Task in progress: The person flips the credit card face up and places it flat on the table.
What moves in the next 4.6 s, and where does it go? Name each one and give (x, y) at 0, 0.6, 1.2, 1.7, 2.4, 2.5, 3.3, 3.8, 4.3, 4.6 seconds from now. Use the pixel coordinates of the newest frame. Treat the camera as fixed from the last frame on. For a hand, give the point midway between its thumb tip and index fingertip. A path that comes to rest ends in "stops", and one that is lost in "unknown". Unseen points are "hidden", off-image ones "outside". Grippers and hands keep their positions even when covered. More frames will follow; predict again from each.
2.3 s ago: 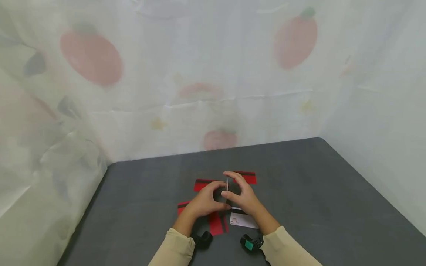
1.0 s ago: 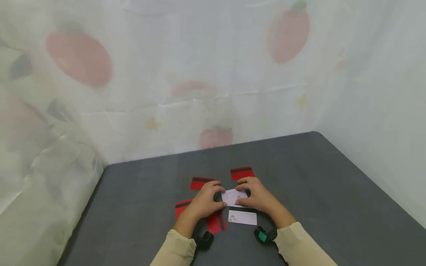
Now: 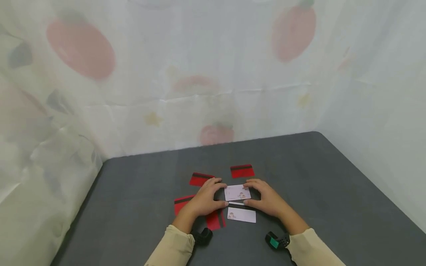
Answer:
left hand: (223, 195) (223, 205) (221, 218) (220, 215) (226, 212) (226, 212) (226, 213) (226, 213) (227, 208) (232, 208)
right hand: (239, 195) (245, 208) (246, 213) (246, 211) (246, 211) (246, 212) (245, 212) (244, 211) stops

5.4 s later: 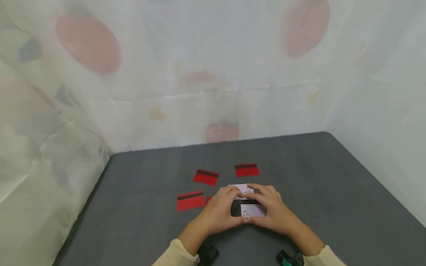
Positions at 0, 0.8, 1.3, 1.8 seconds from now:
right hand: (239, 209) (244, 201) (248, 200) (248, 201)

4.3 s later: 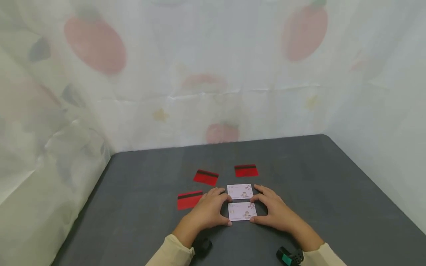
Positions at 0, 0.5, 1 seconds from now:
left hand: (227, 213) (213, 204) (200, 204)

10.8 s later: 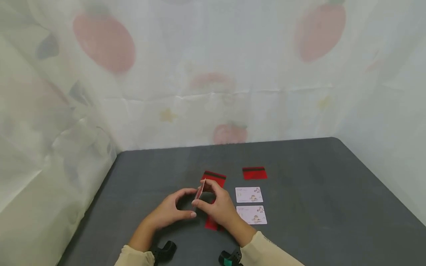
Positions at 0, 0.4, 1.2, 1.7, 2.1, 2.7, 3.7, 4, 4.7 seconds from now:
red credit card with white and red front: (200, 192) (197, 195) (191, 194) (189, 195) (187, 197) (187, 202) (187, 204) stops
left hand: (191, 202) (190, 202) (180, 197) (177, 196) (175, 197) (175, 203) unknown
right hand: (191, 193) (192, 195) (193, 194) (190, 195) (190, 199) (190, 204) stops

